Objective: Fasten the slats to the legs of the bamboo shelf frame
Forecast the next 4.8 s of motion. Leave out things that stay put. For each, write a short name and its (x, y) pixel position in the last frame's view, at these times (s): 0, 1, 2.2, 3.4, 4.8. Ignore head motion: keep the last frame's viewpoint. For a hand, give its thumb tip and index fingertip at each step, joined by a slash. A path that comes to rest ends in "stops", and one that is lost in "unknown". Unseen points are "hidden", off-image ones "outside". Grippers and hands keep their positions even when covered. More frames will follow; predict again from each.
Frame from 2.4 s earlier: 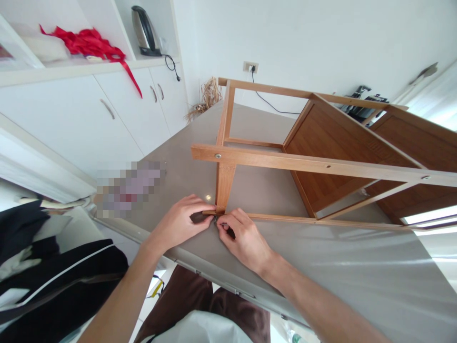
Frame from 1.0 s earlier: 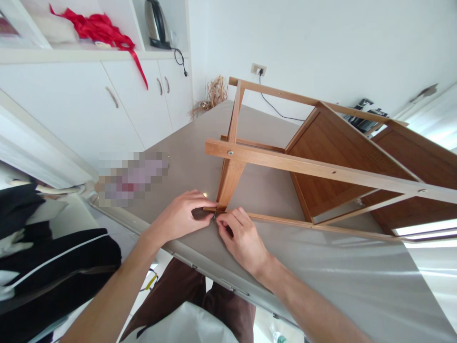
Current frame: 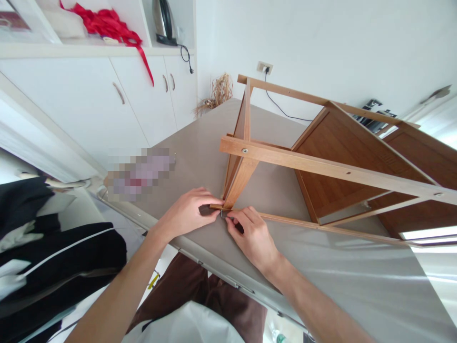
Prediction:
small metal hex key: (224, 216) (223, 215) (222, 215) (222, 215) (243, 214)
right hand: (230, 221)/(227, 221) (229, 222)/(224, 223) (230, 223)/(224, 225) (229, 221)/(223, 222) (248, 217)/(245, 219)

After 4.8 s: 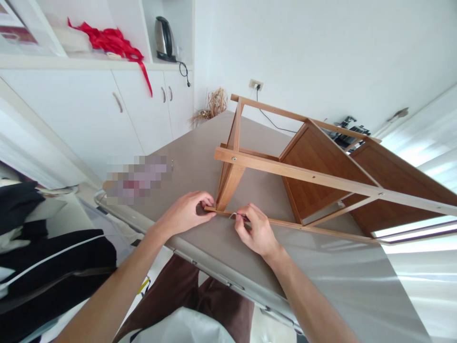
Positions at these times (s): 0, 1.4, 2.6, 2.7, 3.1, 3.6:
left hand: (213, 213)/(213, 207) (203, 206)/(202, 199) (174, 154)/(174, 152) (166, 118)/(168, 121) (243, 104)/(232, 101) (224, 126)/(218, 127)
right hand: (239, 217)/(236, 219) (282, 223)/(277, 225) (300, 228)/(295, 220) (310, 229)/(305, 221) (448, 165)/(439, 155) (324, 151)/(329, 155)

